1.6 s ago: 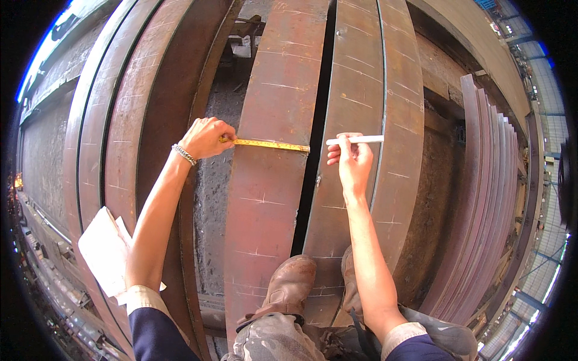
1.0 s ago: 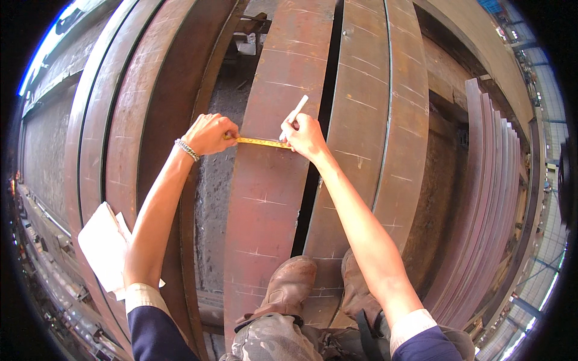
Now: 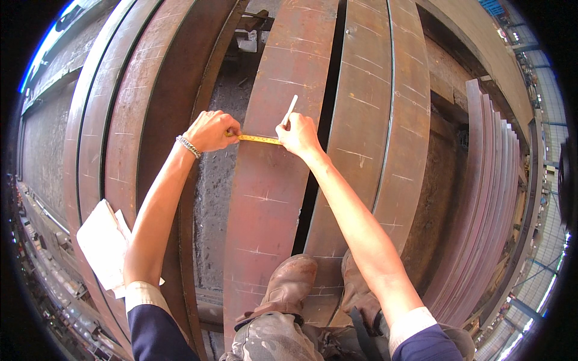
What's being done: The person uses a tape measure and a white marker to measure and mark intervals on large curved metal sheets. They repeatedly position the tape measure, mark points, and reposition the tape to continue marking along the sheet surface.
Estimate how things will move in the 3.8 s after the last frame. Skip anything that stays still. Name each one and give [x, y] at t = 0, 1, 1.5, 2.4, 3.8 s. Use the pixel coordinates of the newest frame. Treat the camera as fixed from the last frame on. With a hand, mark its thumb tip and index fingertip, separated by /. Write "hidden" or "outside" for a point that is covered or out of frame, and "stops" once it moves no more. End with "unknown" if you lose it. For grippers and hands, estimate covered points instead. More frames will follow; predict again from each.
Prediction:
yellow tape measure: [244, 137] [251, 127] [295, 272] [295, 161] [315, 150]
white marker stick: [288, 113] [503, 195] [425, 217] [416, 209] [360, 134]
left hand: [235, 139]/[234, 135] [247, 136]/[242, 133] [314, 255]/[312, 262] [294, 168]/[293, 158] [309, 152]/[310, 147]
right hand: [278, 126]/[284, 128] [492, 191]/[494, 191] [419, 213]/[412, 215] [412, 204]/[404, 206] [353, 139]/[352, 145]

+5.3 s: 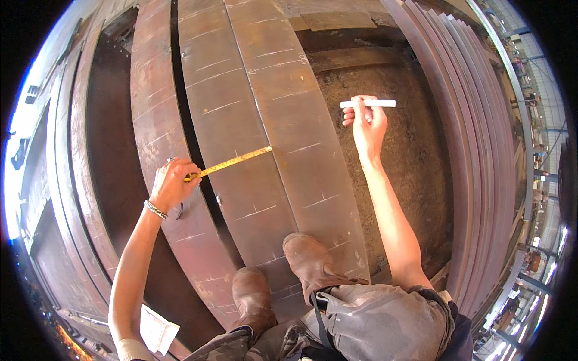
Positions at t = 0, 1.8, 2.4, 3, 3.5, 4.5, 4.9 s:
yellow tape measure: [202, 173] [273, 167] [273, 164] [273, 162] [135, 115] [153, 145] [196, 108]
white marker stick: [368, 104] [309, 129] [307, 125] [339, 104] [394, 82] [408, 94] [457, 52]
left hand: [198, 180]/[196, 174] [269, 172]/[266, 167] unknown
right hand: [357, 98]/[353, 99] [304, 136]/[307, 139] [303, 134]/[307, 137] [326, 105]/[326, 107] [384, 72]/[377, 67] [396, 87]/[388, 85] [440, 45]/[431, 43]

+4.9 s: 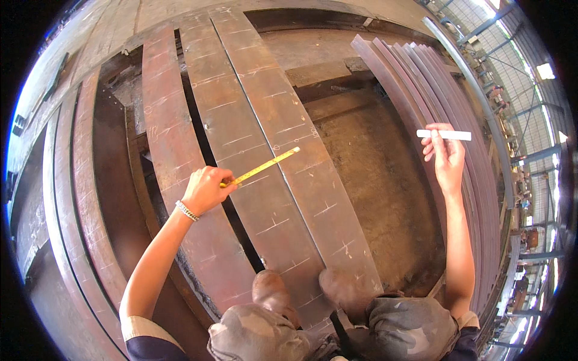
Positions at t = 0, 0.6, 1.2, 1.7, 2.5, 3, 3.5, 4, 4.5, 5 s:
yellow tape measure: [235, 181] [237, 179] [201, 192] [280, 186] [282, 184] [282, 185] [281, 186] [280, 186] [280, 186] [268, 155]
white marker stick: [443, 134] [367, 88] [331, 95] [381, 122] [359, 125] [354, 126] [304, 155] [303, 156] [326, 134] [353, 118]
left hand: [234, 187]/[229, 183] [236, 183]/[228, 181] [205, 197]/[197, 196] [280, 191]/[274, 189] [279, 188]/[275, 186] [278, 190]/[275, 188] [278, 189]/[274, 188] [278, 190]/[274, 188] [278, 190]/[273, 189] [267, 159]/[262, 159]
right hand: [433, 132]/[427, 128] [359, 85]/[353, 85] [325, 90]/[320, 91] [377, 117]/[371, 116] [354, 122]/[348, 122] [348, 123]/[342, 124] [302, 161]/[304, 164] [302, 163]/[305, 164] [318, 136]/[317, 138] [345, 117]/[342, 119]

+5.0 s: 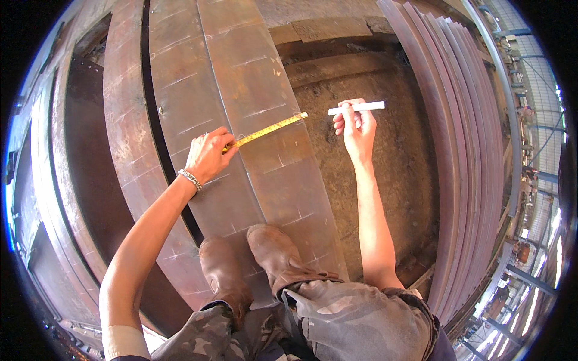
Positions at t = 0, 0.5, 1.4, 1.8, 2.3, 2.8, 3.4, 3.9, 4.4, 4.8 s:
white marker stick: [357, 107] [346, 110] [293, 98] [292, 99] [304, 83] [266, 95] [249, 112] [248, 113] [259, 93] [255, 111]
right hand: [346, 104]/[340, 106] [335, 107]/[331, 110] [287, 106]/[292, 110] [287, 108]/[291, 110] [292, 89]/[295, 90] [257, 107]/[258, 109] [244, 126]/[248, 125] [245, 128]/[249, 125] [248, 103]/[252, 103] [248, 125]/[251, 124]

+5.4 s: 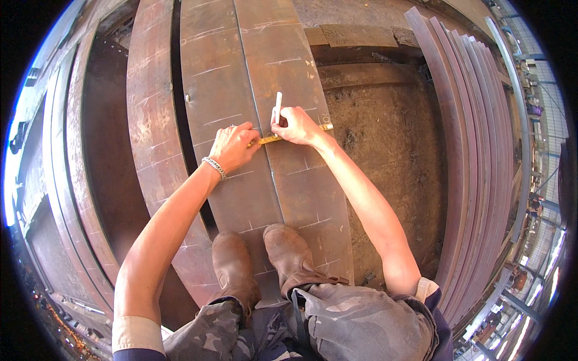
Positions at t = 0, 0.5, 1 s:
yellow tape measure: [261, 141] [261, 141] [257, 126]
white marker stick: [277, 112] [335, 88] [354, 86]
left hand: [256, 145]/[252, 142] [255, 145]/[251, 142] [252, 129]/[248, 127]
right hand: [272, 127]/[275, 125] [318, 87]/[317, 87] [339, 83]/[337, 84]

